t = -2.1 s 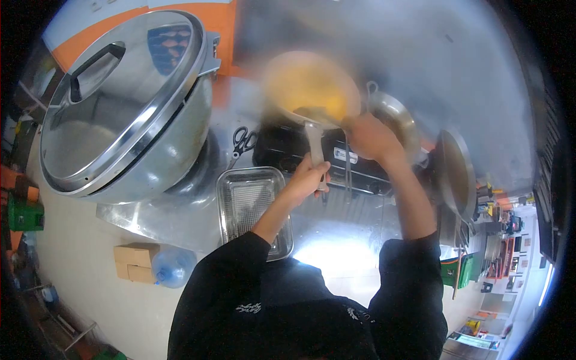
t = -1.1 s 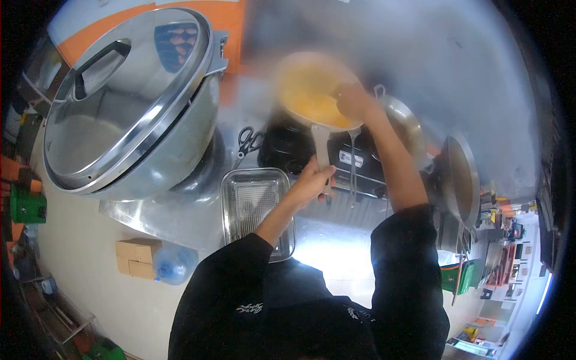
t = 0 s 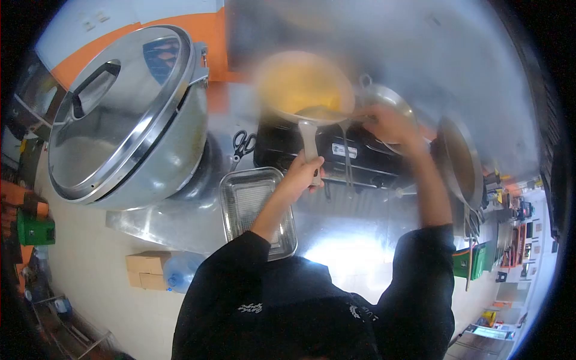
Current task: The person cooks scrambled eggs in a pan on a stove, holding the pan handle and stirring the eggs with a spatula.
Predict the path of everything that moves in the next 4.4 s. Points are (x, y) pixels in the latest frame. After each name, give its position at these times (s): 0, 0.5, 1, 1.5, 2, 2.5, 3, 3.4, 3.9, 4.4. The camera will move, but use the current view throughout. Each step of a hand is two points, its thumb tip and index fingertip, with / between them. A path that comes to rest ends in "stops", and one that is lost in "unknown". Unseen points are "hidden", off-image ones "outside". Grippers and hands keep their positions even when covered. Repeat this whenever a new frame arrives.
slotted spatula: (342, 115) (350, 117) (308, 108) (290, 93) (318, 84) (344, 110) (346, 117) (352, 103) (345, 81) (331, 62)
right hand: (369, 125)/(358, 113) (387, 128)/(379, 120) (330, 124)/(325, 120) (296, 106)/(296, 102) (322, 91)/(322, 90) (373, 121)/(367, 109) (375, 133)/(370, 130) (373, 120)/(367, 111) (376, 91)/(371, 85) (357, 59)/(350, 53)

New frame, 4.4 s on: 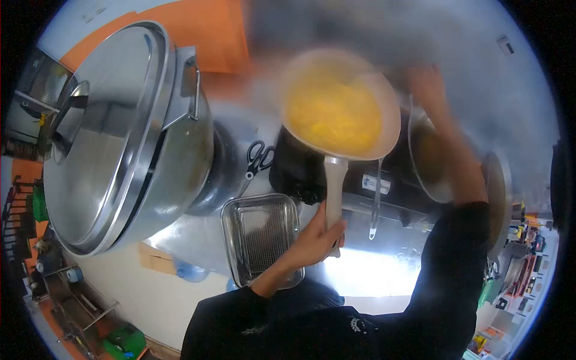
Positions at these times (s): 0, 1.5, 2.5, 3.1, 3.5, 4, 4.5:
beige frying pan: (339, 108) (333, 109) (333, 108) (339, 106) (339, 117) (334, 118) (333, 117)
slotted spatula: (378, 72) (421, 117) (366, 116) (382, 117) (390, 174) (368, 152) (363, 109)
right hand: (413, 75)/(404, 63) (469, 107)/(466, 97) (416, 110)/(409, 102) (436, 128)/(431, 127) (434, 190)/(433, 185) (403, 164)/(401, 159) (390, 114)/(389, 112)

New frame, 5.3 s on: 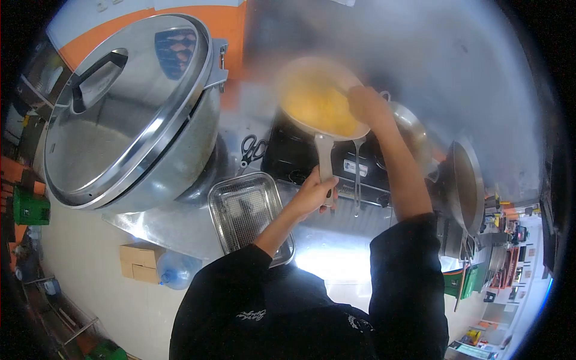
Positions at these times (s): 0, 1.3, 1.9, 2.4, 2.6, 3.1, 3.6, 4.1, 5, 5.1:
slotted spatula: (342, 91) (355, 109) (351, 108) (362, 143) (361, 147) (338, 121) (334, 96) (330, 112) (361, 139) (362, 135)
right hand: (355, 100)/(355, 97) (374, 118)/(374, 119) (363, 117)/(362, 116) (376, 155)/(377, 154) (379, 160)/(380, 157) (355, 131)/(355, 131) (343, 100)/(341, 99) (342, 117)/(340, 117) (382, 147)/(380, 143) (384, 144)/(382, 140)

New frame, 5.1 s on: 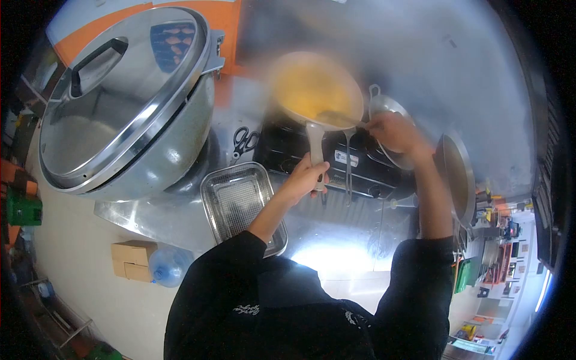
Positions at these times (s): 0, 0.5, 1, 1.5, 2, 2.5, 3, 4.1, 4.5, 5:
slotted spatula: (353, 122) (347, 97) (341, 90) (355, 109) (357, 132) (345, 115) (335, 89) (331, 119) (341, 131) (323, 108)
right hand: (375, 130)/(372, 127) (360, 100)/(359, 99) (352, 96)/(352, 95) (371, 118)/(371, 118) (376, 144)/(376, 141) (364, 125)/(363, 124) (345, 95)/(346, 94) (349, 138)/(347, 135) (360, 142)/(359, 141) (335, 116)/(333, 115)

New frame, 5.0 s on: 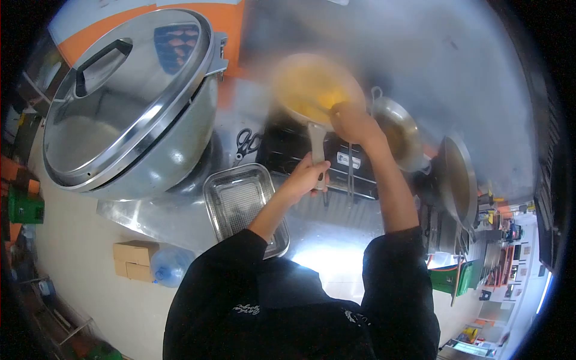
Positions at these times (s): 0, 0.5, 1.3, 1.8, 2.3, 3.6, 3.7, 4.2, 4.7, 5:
slotted spatula: (325, 110) (325, 94) (331, 110) (347, 130) (365, 118) (355, 97) (357, 95) (344, 76) (321, 62) (308, 73)
right hand: (337, 118)/(335, 117) (333, 99)/(332, 98) (343, 123)/(342, 121) (366, 149)/(364, 139) (395, 145)/(395, 138) (379, 118)/(379, 110) (383, 113)/(383, 107) (370, 83)/(368, 78) (342, 49)/(341, 46) (323, 45)/(325, 44)

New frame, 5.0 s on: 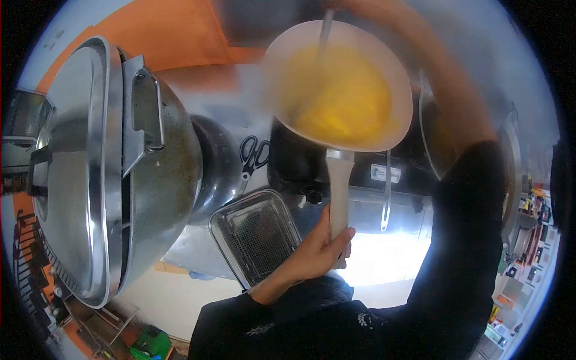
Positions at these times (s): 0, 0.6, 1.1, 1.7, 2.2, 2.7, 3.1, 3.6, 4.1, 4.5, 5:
beige frying pan: (337, 91) (337, 94) (337, 90) (337, 90) (334, 90) (336, 87) (338, 87) (345, 96) (357, 121) (355, 128) (349, 130)
slotted spatula: (319, 59) (317, 84) (373, 77) (417, 67) (421, 84) (399, 106) (377, 102) (414, 121) (429, 211) (393, 207) (370, 159)
left hand: (352, 230)/(343, 202) (348, 229)/(342, 203) (349, 227)/(343, 205) (348, 229)/(341, 202) (346, 228)/(338, 201) (346, 227)/(337, 201) (345, 228)/(338, 203) (345, 227)/(342, 209) (344, 232)/(343, 224) stops
right hand: (337, 9)/(339, 6) (275, 37)/(271, 34) (381, 23)/(382, 22) (452, 25)/(463, 30) (446, 42)/(452, 41) (432, 75)/(444, 76) (415, 80)/(426, 89) (464, 150)/(453, 129) (471, 243)/(465, 226) (418, 232)/(416, 217) (402, 187)/(398, 173)

